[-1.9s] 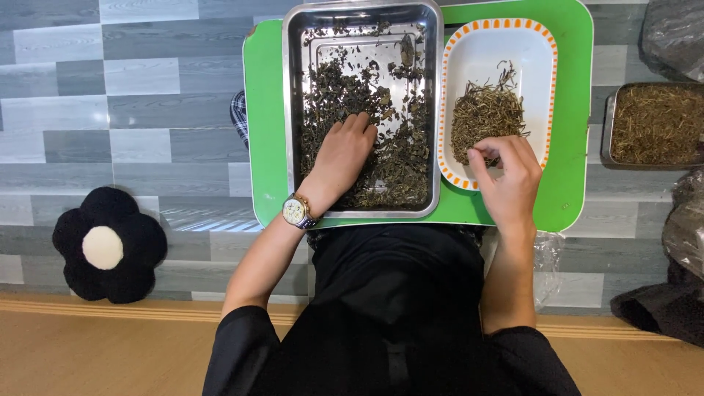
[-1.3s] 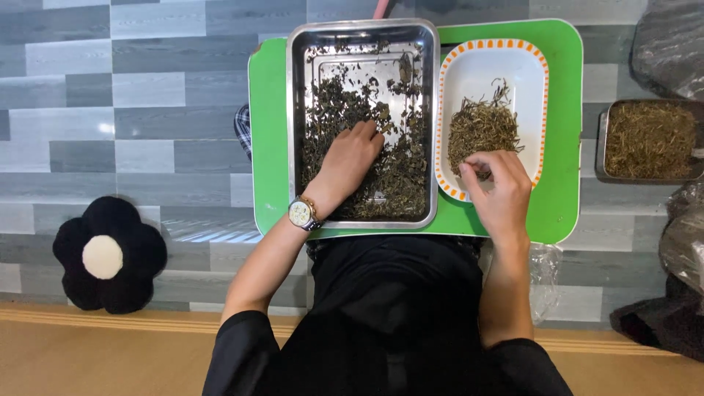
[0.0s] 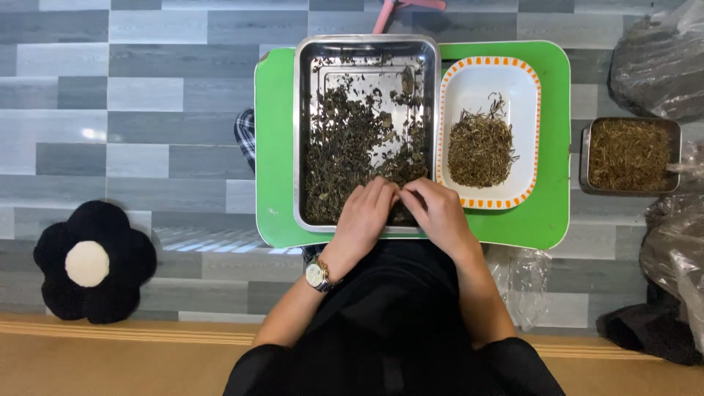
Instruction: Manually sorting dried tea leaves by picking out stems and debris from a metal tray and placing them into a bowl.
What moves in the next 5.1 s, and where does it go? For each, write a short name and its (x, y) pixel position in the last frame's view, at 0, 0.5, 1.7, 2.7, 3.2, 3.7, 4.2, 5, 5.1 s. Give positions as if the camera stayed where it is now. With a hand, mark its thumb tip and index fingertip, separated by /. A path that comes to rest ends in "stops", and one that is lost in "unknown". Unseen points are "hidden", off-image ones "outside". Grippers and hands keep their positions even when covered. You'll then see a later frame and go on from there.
left hand: (400, 198)/(395, 196) (402, 200)/(397, 198) (353, 193)/(361, 182) (356, 182)/(348, 163) (357, 185)/(349, 168) stops
right hand: (401, 193)/(402, 196) (420, 194)/(415, 195) (386, 205)/(385, 184) (377, 140)/(370, 131) (376, 139)/(379, 139) (369, 151)/(368, 136) (359, 147)/(358, 134) (366, 140)/(369, 137) (370, 138)/(377, 135)

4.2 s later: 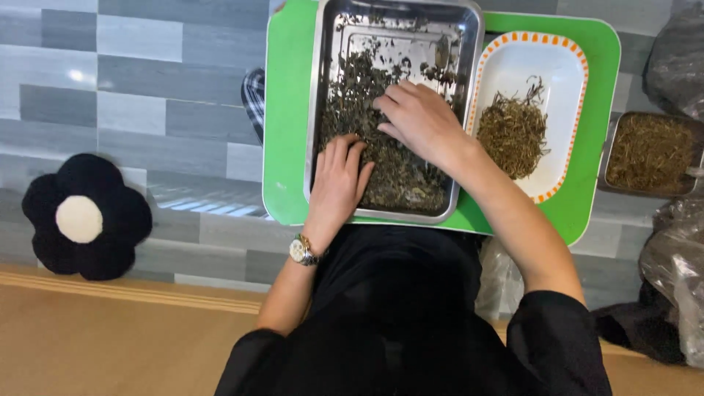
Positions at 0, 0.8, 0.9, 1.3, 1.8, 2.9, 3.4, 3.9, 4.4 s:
left hand: (374, 168)/(365, 153) (374, 168)/(365, 153) (374, 169)/(365, 153) (364, 164)/(363, 146) (338, 160)/(344, 143) (325, 158)/(338, 143) (343, 159)/(343, 156) (346, 159)/(346, 158) (341, 160)/(349, 160)
right hand: (383, 128)/(383, 113) (389, 120)/(392, 117) (394, 118)/(402, 115) (376, 164)/(364, 116) (394, 138)/(379, 120) (363, 163)/(365, 163) (443, 154)/(446, 155) (535, 161)/(539, 168) (528, 161)/(534, 166)

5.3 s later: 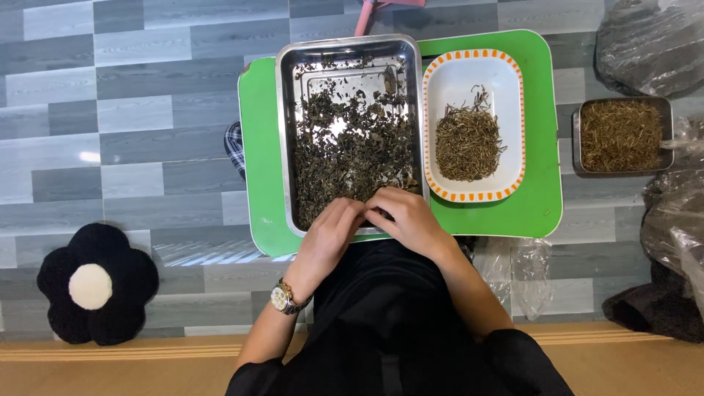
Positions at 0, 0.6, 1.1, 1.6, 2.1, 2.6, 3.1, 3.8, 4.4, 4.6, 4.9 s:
left hand: (362, 214)/(367, 214) (315, 191)/(317, 185) (319, 193)/(325, 182) (336, 204)/(332, 177) (336, 187)/(340, 156) (330, 150)/(334, 143) (317, 183)/(309, 183) (325, 208)/(319, 195) (325, 193)/(321, 192) stops
right hand: (365, 209)/(369, 212) (477, 149)/(480, 147) (419, 174)/(423, 173) (351, 217)/(349, 177) (361, 190)/(351, 172) (371, 165)/(370, 159) (346, 177)/(345, 173) (353, 172)/(351, 169) (350, 208)/(352, 197) (346, 213)/(353, 203) (349, 202)/(356, 201)

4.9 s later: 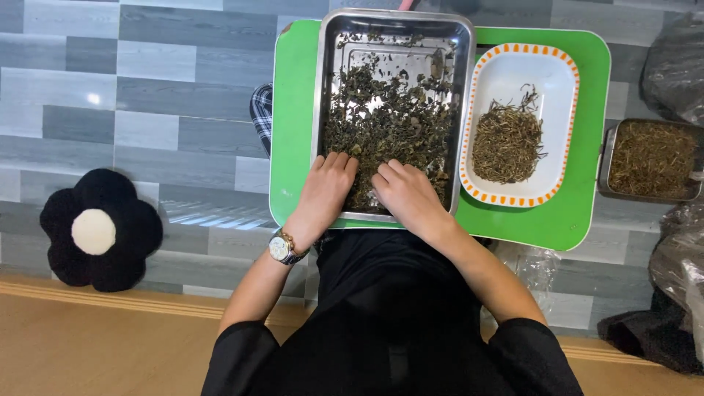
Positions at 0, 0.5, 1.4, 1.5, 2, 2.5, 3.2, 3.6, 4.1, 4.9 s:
left hand: (346, 175)/(350, 174) (363, 192)/(358, 181) (347, 191)/(351, 180) (348, 186)/(354, 177) (366, 172)/(366, 161) (377, 158)/(384, 149) (378, 156)/(389, 150) (362, 134)/(377, 122) (371, 183)/(370, 154) (374, 165)/(380, 154)
right hand: (375, 186)/(383, 185) (377, 185)/(368, 168) (380, 184)/(380, 160) (381, 183)/(380, 165) (394, 167)/(394, 159) (394, 159)/(395, 147) (401, 148)/(400, 148) (415, 146)/(417, 143) (407, 154)/(405, 145) (382, 188)/(387, 153)

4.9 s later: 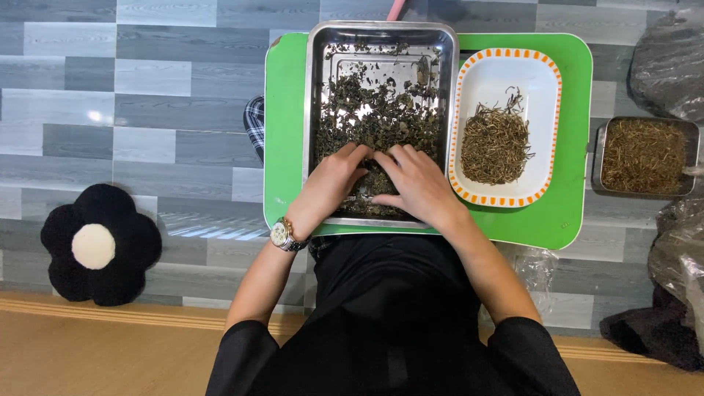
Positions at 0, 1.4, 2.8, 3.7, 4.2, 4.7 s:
pile of dark dried tea leaves: (377, 146) (378, 152) (375, 162) (398, 182) (418, 174) (400, 155)
left hand: (365, 171)/(370, 160) (374, 121)/(385, 108) (361, 176)/(372, 163) (419, 114)/(415, 103) (474, 75)/(471, 71) (418, 134)/(430, 98)
right hand: (374, 194)/(378, 159) (392, 170)/(391, 161) (387, 173)/(381, 156) (303, 249)/(282, 233) unknown

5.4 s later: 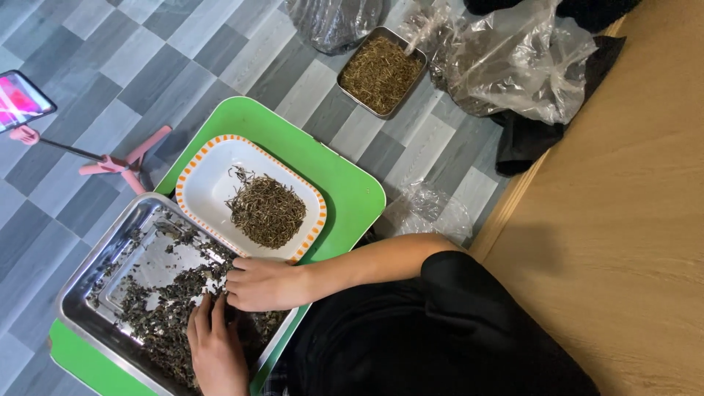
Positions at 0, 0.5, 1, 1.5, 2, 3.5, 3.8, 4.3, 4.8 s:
pile of dark dried tea leaves: (198, 315) (197, 314) (181, 315) (199, 319) (197, 323) (193, 329) (195, 327) (209, 315) (200, 323)
left hand: (231, 323)/(220, 296) (211, 316)/(201, 305) (238, 334)/(196, 320) (227, 334)/(211, 320) (208, 334)/(187, 326) (202, 350)/(188, 353) (203, 351)/(191, 354) (210, 347)/(198, 349) (205, 350)/(200, 349)
right hand: (244, 292)/(244, 293) (240, 295)/(233, 298) (221, 316)/(218, 299) (245, 309)/(227, 298) (225, 309)/(219, 306) (202, 337)/(194, 328) (194, 333)/(195, 326) (211, 323)/(205, 318) (193, 331)/(198, 327)

